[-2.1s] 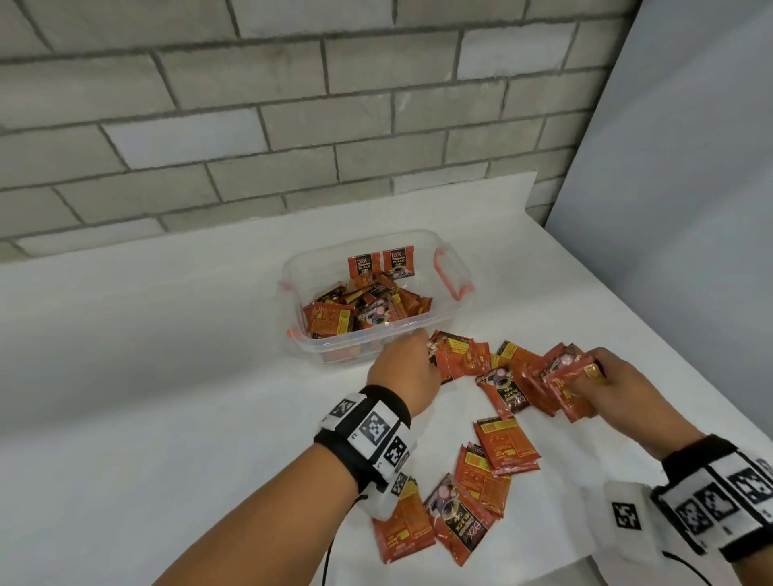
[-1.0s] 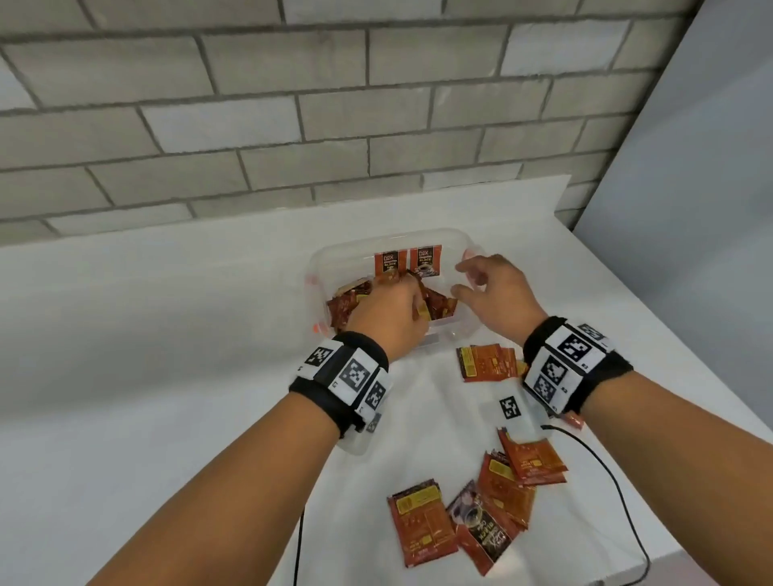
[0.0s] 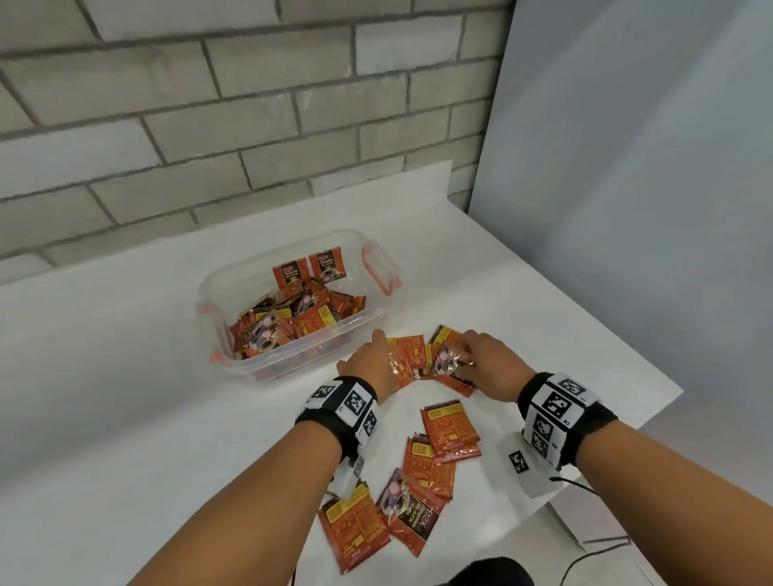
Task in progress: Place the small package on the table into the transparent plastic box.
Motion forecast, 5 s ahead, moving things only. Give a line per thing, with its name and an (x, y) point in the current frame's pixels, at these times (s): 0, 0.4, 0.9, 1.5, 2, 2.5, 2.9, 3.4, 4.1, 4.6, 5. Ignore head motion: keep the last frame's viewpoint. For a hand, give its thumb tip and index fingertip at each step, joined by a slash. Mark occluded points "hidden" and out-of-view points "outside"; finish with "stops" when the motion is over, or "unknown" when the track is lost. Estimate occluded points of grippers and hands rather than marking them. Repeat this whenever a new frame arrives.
bunch of orange sachets: (407, 356) (410, 354) (405, 364) (459, 354) (451, 353) (373, 286) (253, 300) hidden hidden hidden hidden
bunch of red and black sachets: (449, 359) (437, 367) (439, 368) (502, 367) (482, 370) (457, 302) (302, 273) hidden hidden hidden hidden
orange sachet with yellow label: hidden hidden hidden hidden hidden (433, 350) (433, 350) (433, 350) (432, 346) (466, 352) (457, 418)
small stack of orange sachets: (451, 429) (451, 429) (451, 429) (451, 429) (451, 429) (451, 429) (451, 429) (451, 429) (451, 429) (443, 422) (396, 429)
left hand: (404, 380)/(383, 343) (403, 369)/(392, 345) (401, 375)/(389, 348) (461, 372)/(450, 324) (439, 364)/(435, 331) (360, 287)/(359, 278) (246, 310)/(236, 293) (233, 266)/(221, 253) (448, 414)/(429, 384) (440, 429)/(431, 393) (397, 419)/(399, 410)
right hand: (455, 369)/(458, 349) (441, 366)/(442, 344) (441, 370)/(450, 339) (503, 372)/(505, 356) (482, 381)/(494, 360) (469, 307)/(465, 300) (306, 285)/(317, 278) (305, 257)/(316, 253) (430, 357)/(434, 318) (465, 364)/(474, 344) (451, 462)/(441, 417)

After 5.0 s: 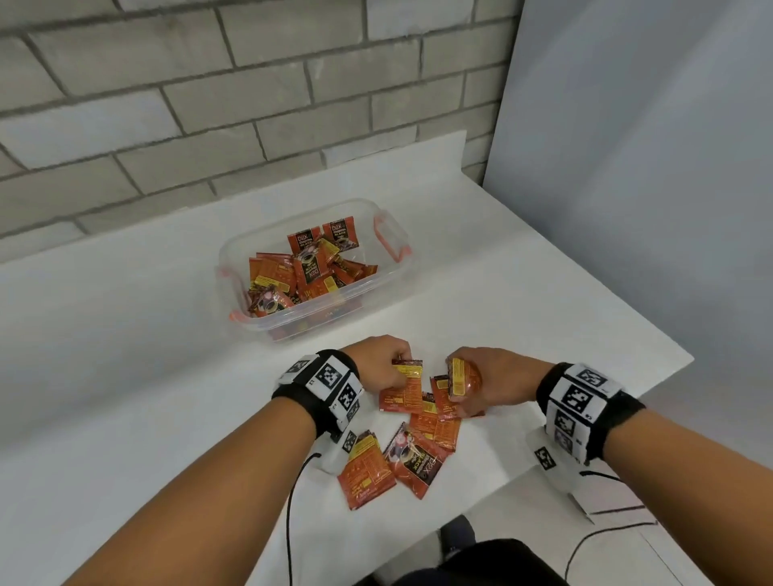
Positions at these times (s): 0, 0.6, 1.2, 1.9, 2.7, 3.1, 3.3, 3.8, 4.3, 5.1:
clear plastic box: (315, 268) (315, 268) (315, 268) (315, 268) (315, 268) (315, 268) (315, 268) (315, 268) (315, 268) (329, 344)
orange sachet with yellow label: (463, 378) (473, 364) (475, 364) (423, 448) (313, 225) hidden hidden hidden hidden hidden
small stack of orange sachets: (403, 387) (444, 410) (420, 372) (325, 361) (264, 242) (294, 254) hidden hidden hidden hidden
small stack of orange sachets: (434, 425) (447, 428) (422, 386) (338, 371) hidden hidden hidden hidden hidden hidden
red and black coffee sachet: (414, 458) (414, 458) (414, 458) (435, 478) hidden hidden hidden hidden hidden hidden
small stack of orange sachets: (365, 471) (365, 471) (365, 471) (365, 471) (365, 471) (365, 471) (365, 471) (372, 473) (376, 437) (321, 301)
left hand: (405, 377)/(407, 370) (448, 445)/(443, 396) (428, 391)/(418, 362) (340, 363)/(323, 325) (282, 250)/(253, 240) (273, 240)/(241, 226) (232, 247)/(218, 247) (253, 302)/(218, 284) (258, 325)/(220, 306) (270, 401)/(226, 380)
right hand: (455, 417)/(447, 377) (467, 394)/(473, 357) (465, 389)/(475, 360) (435, 475)/(410, 433) (301, 245)/(324, 230) (308, 238)/(310, 231) (306, 262)/(296, 251) (359, 483)/(333, 429) (360, 444)/(354, 426) (307, 295)/(304, 276)

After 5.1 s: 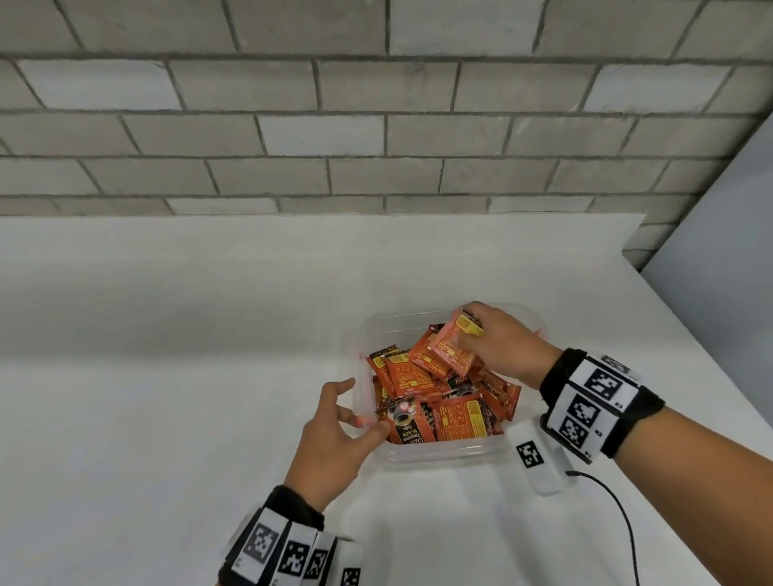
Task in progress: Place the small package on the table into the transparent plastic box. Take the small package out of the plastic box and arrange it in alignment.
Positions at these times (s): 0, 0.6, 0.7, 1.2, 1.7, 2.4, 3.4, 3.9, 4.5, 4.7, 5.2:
clear plastic box: (449, 384) (458, 385) (458, 385) (458, 385) (456, 384) (470, 418) stops
small stack of orange sachets: (457, 341) (440, 353) (440, 353) hidden hidden hidden hidden hidden hidden hidden hidden
left hand: (390, 419)/(357, 381) (369, 394)/(339, 366) (365, 390)/(338, 364) (372, 394)/(351, 363) (384, 367)/(362, 326) (382, 404)/(362, 352) stops
right hand: (453, 333)/(451, 313) (478, 329)/(495, 329) (489, 334)/(513, 344) (446, 351)/(466, 375) (458, 335)/(472, 358) (501, 320)/(516, 343) (445, 340)/(457, 365) (471, 317)/(485, 342) (470, 367)/(478, 401) (430, 376)/(439, 410) (472, 338)/(489, 365)

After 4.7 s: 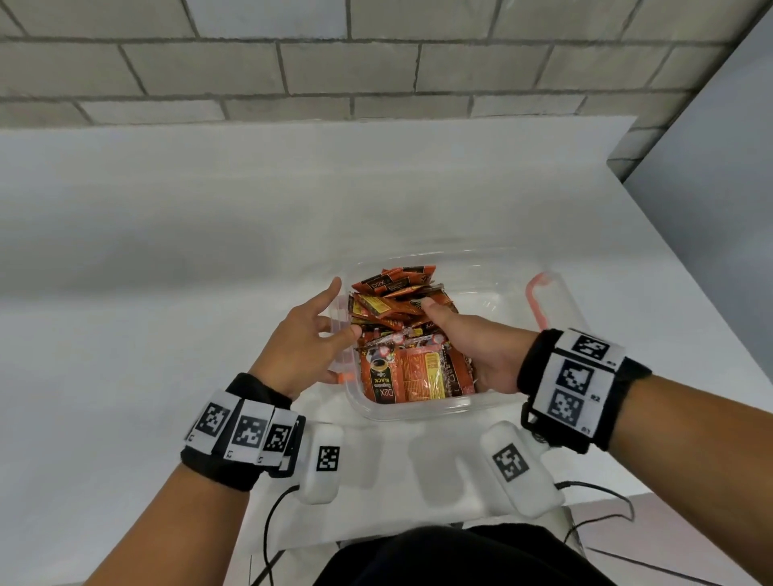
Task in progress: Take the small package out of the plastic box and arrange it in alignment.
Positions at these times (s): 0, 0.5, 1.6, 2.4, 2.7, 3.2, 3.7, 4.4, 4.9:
handful of orange sachets: hidden hidden hidden (365, 301) (380, 280) (416, 213) (442, 256) (449, 275) (457, 270)
left hand: (361, 324)/(336, 274) (360, 324)/(335, 275) (360, 324)/(334, 277) (359, 326)/(333, 278) (359, 324)/(335, 276) (395, 176)/(469, 209) (453, 251)/(471, 238) (468, 280)/(472, 254) (476, 279)/(481, 252)
right hand: (411, 293)/(420, 329) (455, 251)/(471, 281) (369, 332)/(367, 299) (376, 289)/(369, 293) (383, 269)/(386, 268) (427, 245)/(407, 220) (491, 222)/(508, 206) (538, 228)/(523, 218) (491, 260)/(477, 252)

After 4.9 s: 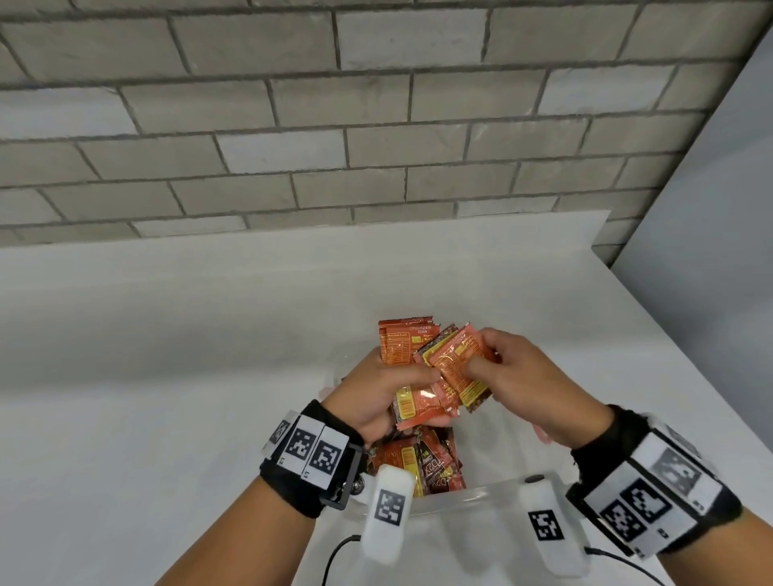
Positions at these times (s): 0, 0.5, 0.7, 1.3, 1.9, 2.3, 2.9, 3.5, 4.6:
handful of orange sachets: (429, 369) (432, 367) (431, 371) (429, 347) (441, 344) (441, 344) (423, 347) (418, 360) (423, 362)
left hand: (445, 378)/(451, 351) (436, 349)/(446, 350) (420, 326)/(453, 349) (423, 338)/(431, 325) (419, 346)/(430, 333) (430, 328)/(445, 323) (434, 338)/(449, 327) (437, 350)/(440, 341) (444, 357)/(447, 341)
right hand: (459, 358)/(447, 351) (463, 356)/(451, 345) (447, 370)/(439, 356) (457, 344)/(452, 333) (466, 344)/(457, 329) (440, 345)/(430, 329) (421, 353)/(429, 323) (405, 404)/(402, 305) (411, 405)/(398, 324)

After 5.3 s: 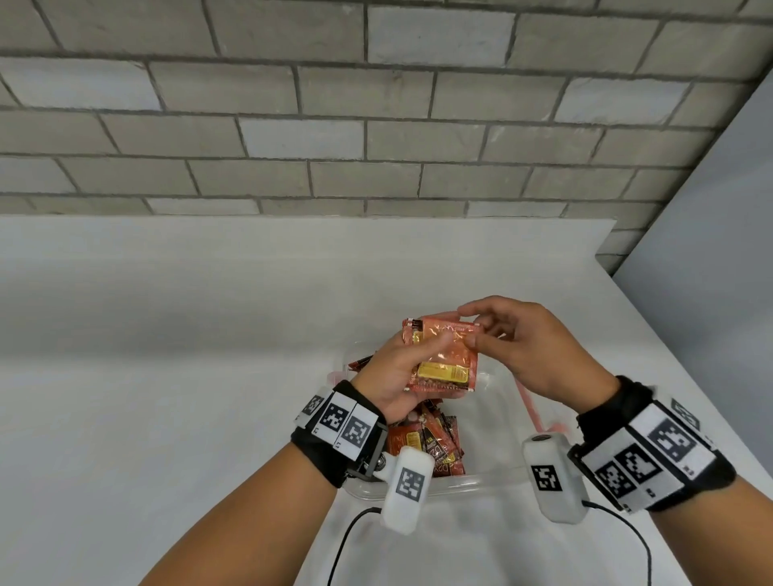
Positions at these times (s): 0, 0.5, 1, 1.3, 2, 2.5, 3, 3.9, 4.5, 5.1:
handful of orange sachets: (440, 355) (410, 337) (416, 340) (381, 330) (316, 361) (318, 360) (317, 360) (419, 369) (420, 369) (336, 352)
red and black coffee sachet: (442, 359) (439, 340) (449, 338) (471, 346) (467, 369) (467, 366) (463, 361) hidden hidden (457, 362)
red and black coffee sachet: hidden hidden hidden hidden hidden hidden hidden (452, 349) (455, 376) (485, 366)
left hand: (461, 332)/(461, 318) (426, 334)/(433, 306) (446, 352)/(447, 310) (407, 319)/(398, 305) (327, 336)/(326, 328) (329, 336)/(328, 327) (326, 337)/(330, 332) (431, 338)/(450, 347) (453, 377)/(457, 355) (361, 341)/(359, 333)
right hand: (464, 337)/(454, 317) (463, 346)/(470, 330) (472, 328)/(462, 302) (494, 336)/(491, 336) (488, 351)/(483, 359) (486, 344)/(482, 349) (482, 336)/(492, 339) (465, 360)/(472, 359) (460, 344)/(450, 343) (494, 346)/(492, 347)

